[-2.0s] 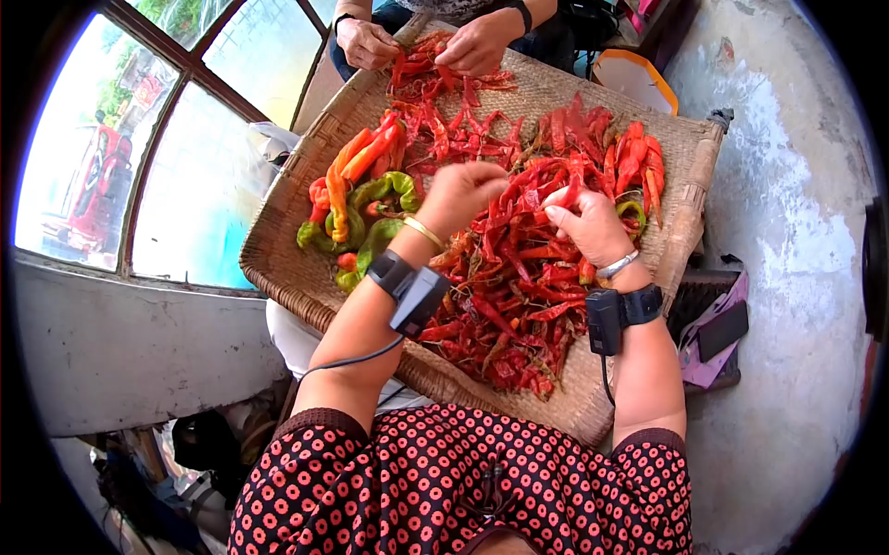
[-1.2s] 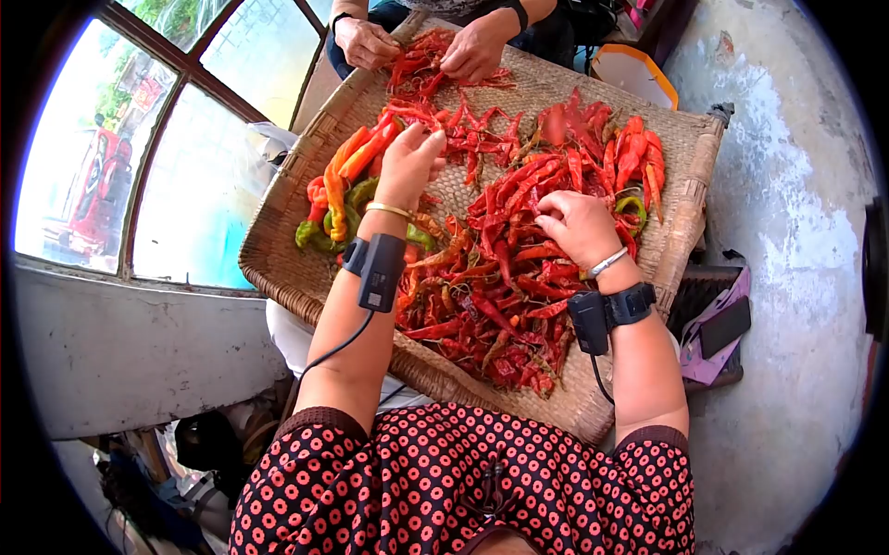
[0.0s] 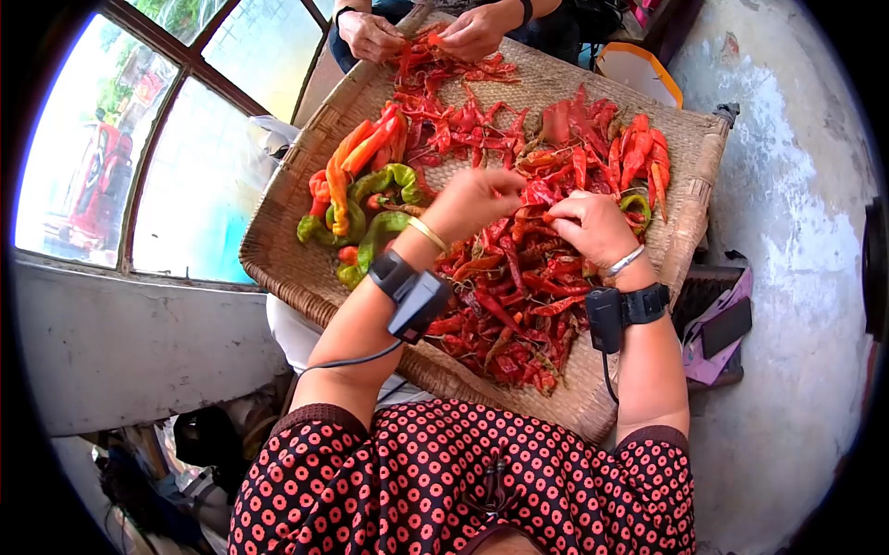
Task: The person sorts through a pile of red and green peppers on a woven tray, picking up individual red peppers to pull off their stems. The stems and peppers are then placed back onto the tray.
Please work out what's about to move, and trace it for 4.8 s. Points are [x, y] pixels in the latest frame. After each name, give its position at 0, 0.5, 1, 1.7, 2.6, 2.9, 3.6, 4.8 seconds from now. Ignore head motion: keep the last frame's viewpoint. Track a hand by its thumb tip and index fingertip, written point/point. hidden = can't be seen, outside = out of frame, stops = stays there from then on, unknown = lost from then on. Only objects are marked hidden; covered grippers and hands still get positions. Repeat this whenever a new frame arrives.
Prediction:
wrinkled crimson chili pepper: [539, 193] [543, 195] [550, 221] hidden hidden hidden hidden hidden
small orange-red chili pepper: hidden [516, 181] [445, 104] hidden hidden hidden hidden hidden
slender dark red chili pepper: hidden hidden hidden hidden [533, 230] [445, 117] [439, 141] [439, 141]
left hand: [517, 200]/[522, 185] [531, 201]/[530, 201] [547, 224]/[551, 219] [506, 198]/[500, 191] [518, 233]/[523, 222] [460, 148]/[458, 142] [485, 254]/[479, 247] [475, 165]/[465, 157]
right hand: [554, 221]/[553, 215] [559, 196]/[553, 191] [550, 200]/[547, 196] [510, 275]/[530, 259] [543, 218]/[547, 215] [524, 235]/[522, 218] [538, 252]/[537, 246] [523, 220]/[521, 204]

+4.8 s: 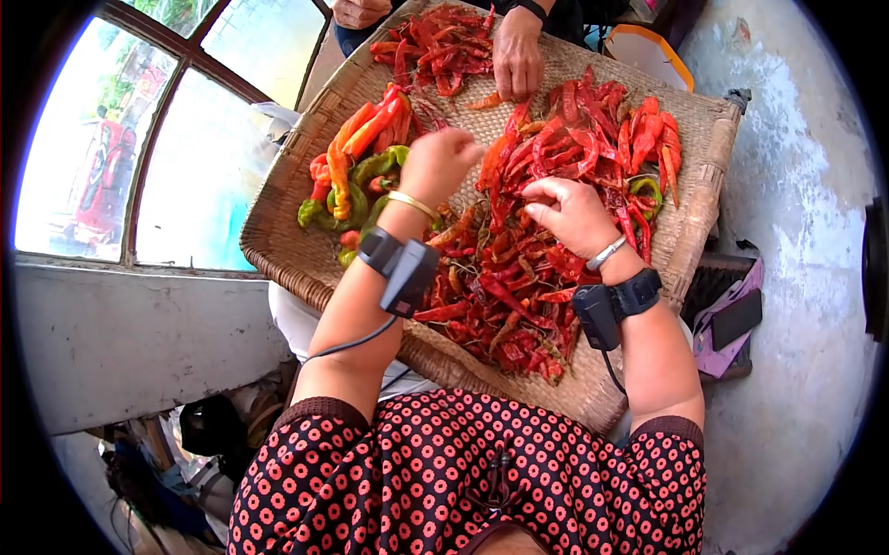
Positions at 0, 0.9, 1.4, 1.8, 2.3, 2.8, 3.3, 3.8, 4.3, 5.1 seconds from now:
left hand: [480, 146]/[469, 138] [465, 139]/[458, 124] [502, 178]/[507, 174] [492, 153]/[487, 137] [498, 145]/[498, 160] [509, 152]/[508, 141] [518, 168]/[519, 167] [515, 188]/[506, 158] [496, 210]/[490, 206] [529, 197]/[539, 174]
right hand: [530, 202]/[528, 186] [509, 242]/[507, 221] [545, 186]/[535, 174] [539, 203]/[543, 180] [528, 215]/[524, 187] [536, 204]/[536, 176] [551, 176]/[544, 159] [552, 208]/[542, 175] [565, 194]/[560, 176] [558, 190]/[550, 185]

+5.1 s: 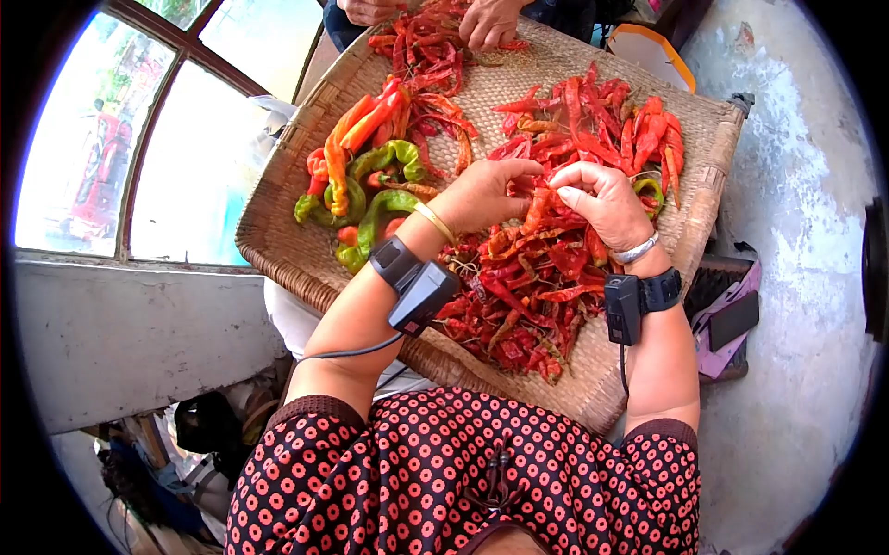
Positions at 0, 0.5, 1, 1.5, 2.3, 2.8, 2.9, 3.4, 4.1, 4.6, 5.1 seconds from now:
long red chili pepper: hidden [557, 201] [546, 199] [482, 123] hidden hidden hidden hidden hidden hidden hidden
slender red chili pepper: hidden hidden hidden hidden hidden hidden hidden hidden hidden [542, 194] [459, 86]
left hand: [532, 195]/[542, 171] [501, 197]/[518, 181] [518, 179]/[514, 172] [480, 114]/[486, 121] [506, 193]/[506, 169] [474, 144]/[467, 123] [490, 171]/[487, 156] [486, 214]/[489, 207] [475, 136]/[460, 129] [538, 176]/[544, 172] [417, 92]/[423, 89]
right hand: [562, 189]/[554, 184] [568, 182]/[571, 168] [568, 219]/[571, 212] [554, 193]/[558, 186] [520, 268]/[520, 254] [521, 267]/[508, 249] [524, 249]/[513, 226] [540, 215]/[545, 208] [537, 224]/[538, 204] [543, 186]/[537, 194] [528, 213]/[532, 200]

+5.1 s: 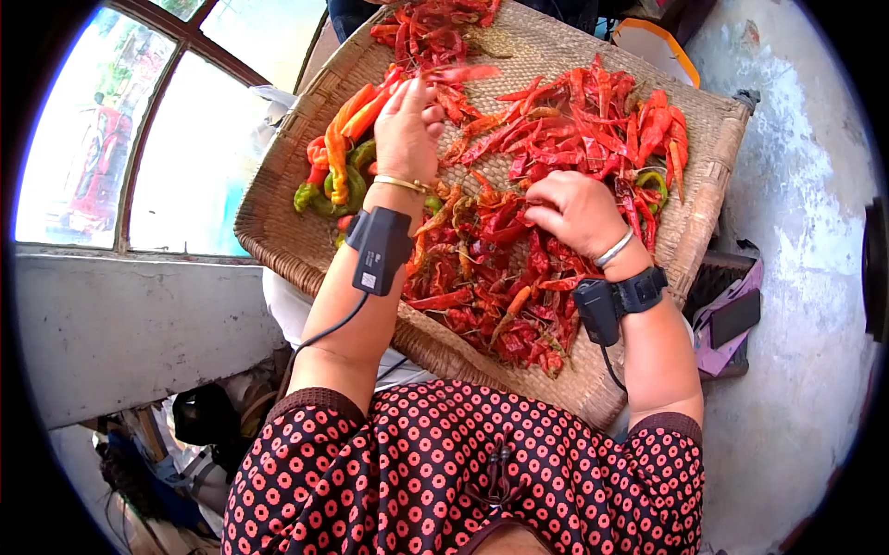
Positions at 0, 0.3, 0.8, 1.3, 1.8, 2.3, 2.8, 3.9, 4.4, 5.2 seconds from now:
broad dark red chili pepper: hidden hidden [531, 205] [477, 145] [424, 95] [424, 95] [424, 95] [424, 95] [424, 95] hidden
left hand: [420, 79]/[426, 76] [495, 109]/[505, 108] [538, 173]/[537, 175] [390, 76]/[404, 83] [506, 166]/[507, 163] [512, 151]/[505, 138] [528, 207]/[523, 197] [530, 169]/[531, 130] [497, 195]/[496, 185] [540, 195]/[545, 170]
right hand: [532, 203]/[536, 190] [521, 235]/[519, 221] [535, 186]/[536, 184] [530, 214]/[529, 201] [543, 178]/[542, 166] [520, 215]/[515, 207] [541, 190]/[541, 192] [579, 191]/[593, 170] [540, 202]/[534, 180] [547, 194]/[550, 188]

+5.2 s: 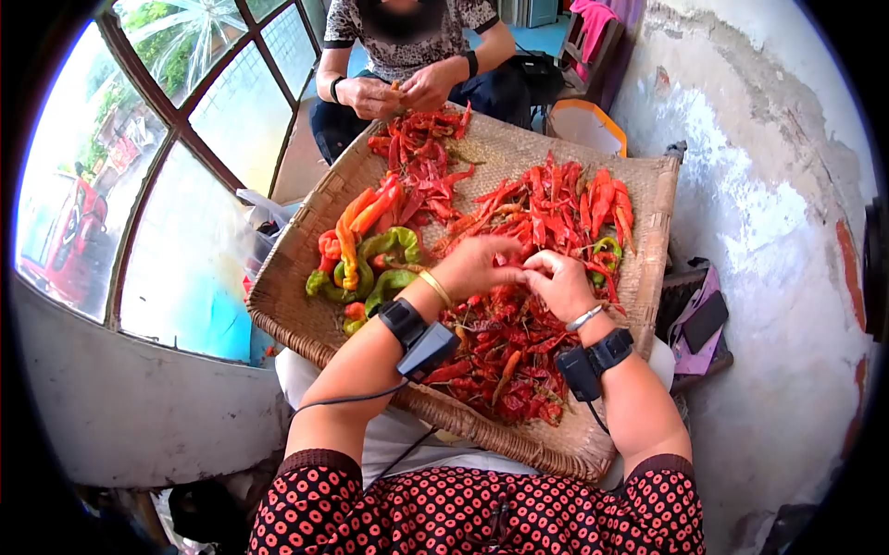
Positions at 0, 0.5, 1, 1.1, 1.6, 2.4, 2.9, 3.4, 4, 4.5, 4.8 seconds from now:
left hand: [520, 270]/[520, 249] [438, 192]/[430, 186] [484, 268]/[481, 267] [478, 267]/[477, 266] [508, 253]/[509, 256] [495, 238]/[497, 240] [475, 219]/[477, 213] [490, 270]/[490, 263] [511, 263]/[514, 250] [476, 244]/[473, 241] [487, 269]/[489, 258]
right hand: [525, 269]/[526, 264] [506, 279]/[502, 255] [498, 285]/[495, 280] [517, 261]/[512, 257] [508, 262]/[503, 224] [503, 269]/[499, 261] [513, 259]/[503, 248] [524, 263]/[519, 254] [522, 244]/[515, 237] [495, 299]/[490, 284] [495, 295]/[493, 284]

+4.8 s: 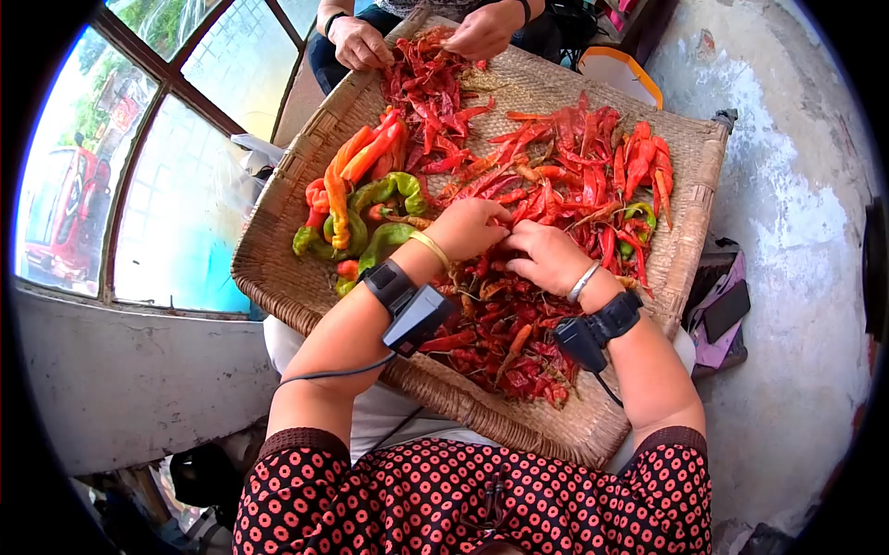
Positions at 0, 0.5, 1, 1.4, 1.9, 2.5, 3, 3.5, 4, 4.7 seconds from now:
curved red chili pepper: [506, 229] [452, 148] [437, 132] hidden hidden hidden hidden hidden hidden hidden
shiny red chili pepper: hidden hidden [513, 211] [435, 131] [436, 140] [436, 140] [436, 140] hidden hidden hidden
flat wrinkled red chili pepper: hidden hidden hidden hidden [533, 229] [539, 223] [523, 206] hidden hidden hidden
orange-red chili pepper: hidden hidden hidden hidden hidden [514, 261] [514, 261] [506, 271] [528, 255] [549, 205]
bright red chili pepper: hidden hidden hidden hidden hidden hidden hidden hidden [492, 267] [439, 107]
left hand: [502, 228]/[505, 215] [446, 135]/[447, 130] [512, 211]/[515, 192] [452, 150]/[440, 127] [472, 254]/[481, 244] [421, 127]/[408, 105] [509, 226]/[508, 223] [498, 238]/[511, 227] [483, 270]/[493, 263] [444, 150]/[439, 137]
right hand: [508, 260]/[507, 246] [538, 224]/[531, 220] [522, 247]/[513, 237] [523, 237]/[512, 222] [538, 219]/[539, 206] [550, 199]/[549, 192] [536, 209]/[533, 202] [529, 274]/[530, 264] [547, 238]/[549, 237] [566, 199]/[563, 203]

